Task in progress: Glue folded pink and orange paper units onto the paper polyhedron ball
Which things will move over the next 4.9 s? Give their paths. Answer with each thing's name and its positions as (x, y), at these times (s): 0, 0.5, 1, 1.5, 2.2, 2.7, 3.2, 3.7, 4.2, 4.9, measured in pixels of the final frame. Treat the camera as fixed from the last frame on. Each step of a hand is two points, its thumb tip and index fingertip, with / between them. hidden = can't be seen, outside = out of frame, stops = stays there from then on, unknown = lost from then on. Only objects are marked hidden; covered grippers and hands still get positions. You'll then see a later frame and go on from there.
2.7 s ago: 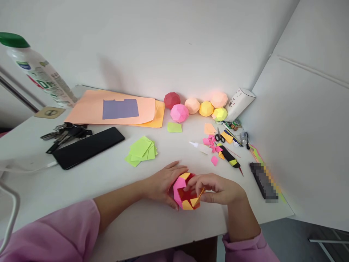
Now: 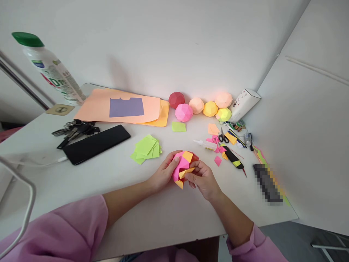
left hand: (180, 155)/(184, 153) (181, 157)/(184, 154) (181, 158)/(183, 154) (183, 159)/(184, 155) (182, 159)/(183, 154) (183, 164)/(182, 153) (177, 190)/(186, 170) unknown
right hand: (185, 174)/(190, 169) (183, 176)/(188, 172) (182, 175)/(188, 172) (181, 176)/(187, 171) (181, 178)/(184, 166) (186, 176)/(186, 161) (188, 175)/(188, 160) (188, 176)/(188, 157) (188, 177)/(186, 159) (192, 169)/(188, 165)

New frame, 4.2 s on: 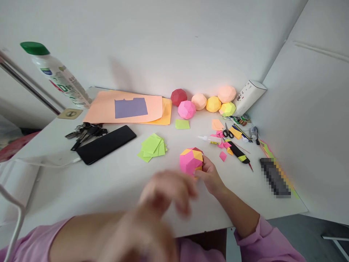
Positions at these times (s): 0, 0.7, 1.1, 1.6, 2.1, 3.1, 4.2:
left hand: (174, 228)/(187, 182) (193, 182)/(196, 154) stops
right hand: (193, 173)/(191, 156) (197, 165)/(194, 162) (199, 163)/(197, 162) (199, 164)/(199, 164) (198, 165)/(199, 164) (198, 166)/(199, 167) (197, 167)/(200, 169)

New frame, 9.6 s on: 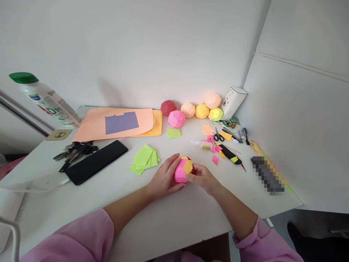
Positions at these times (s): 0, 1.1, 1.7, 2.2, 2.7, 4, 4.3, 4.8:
left hand: (185, 184)/(182, 158) (185, 182)/(182, 157) (186, 184)/(184, 160) (185, 181)/(183, 158) (183, 177)/(179, 154) (182, 174)/(179, 152) (180, 172)/(178, 153) (185, 184)/(178, 152)

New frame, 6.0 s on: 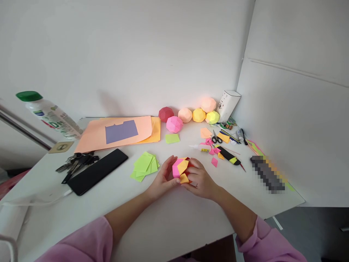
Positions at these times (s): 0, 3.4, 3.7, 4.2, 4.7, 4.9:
pink and orange open paper ball: (181, 170) (175, 176) stops
folded orange paper unit: (221, 156) hidden hidden (205, 158) (195, 169) (193, 191)
folded pink paper unit: (214, 162) hidden hidden hidden (200, 175) (200, 174)
right hand: (181, 184)/(184, 185) (213, 156)/(213, 154) (213, 159)/(211, 158) (207, 158)/(202, 156) (200, 166)/(199, 164) (199, 188)/(197, 186)

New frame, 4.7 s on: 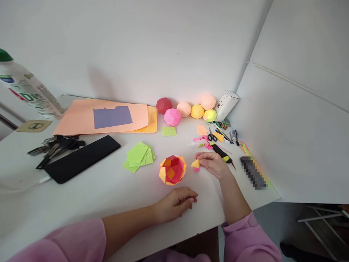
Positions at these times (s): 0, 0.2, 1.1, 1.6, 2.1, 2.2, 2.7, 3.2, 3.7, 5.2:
folded orange paper unit: (195, 164) (192, 185) (192, 195) (192, 201) (190, 192) stops
small glue bottle with yellow label: (200, 143) (200, 143) (198, 144) (206, 146) (209, 168) (207, 168) (205, 168) (205, 167) (205, 167) (207, 161)
left hand: (196, 201)/(199, 200) (196, 196)/(199, 192) (195, 197)/(193, 202) (194, 201)/(190, 206) (192, 189)/(190, 199) (192, 189)/(190, 199) (191, 188)/(188, 196) (191, 188)/(188, 197) (191, 187)/(188, 196) (192, 190)/(191, 200)
right hand: (199, 161)/(198, 159) (198, 182)/(196, 180) (202, 151)/(198, 141) (205, 148)/(205, 141) (218, 163)/(209, 161) (215, 166)/(207, 162) (211, 169)/(206, 163) (210, 167)/(205, 163) (210, 169)/(206, 163) (216, 149)/(203, 156)

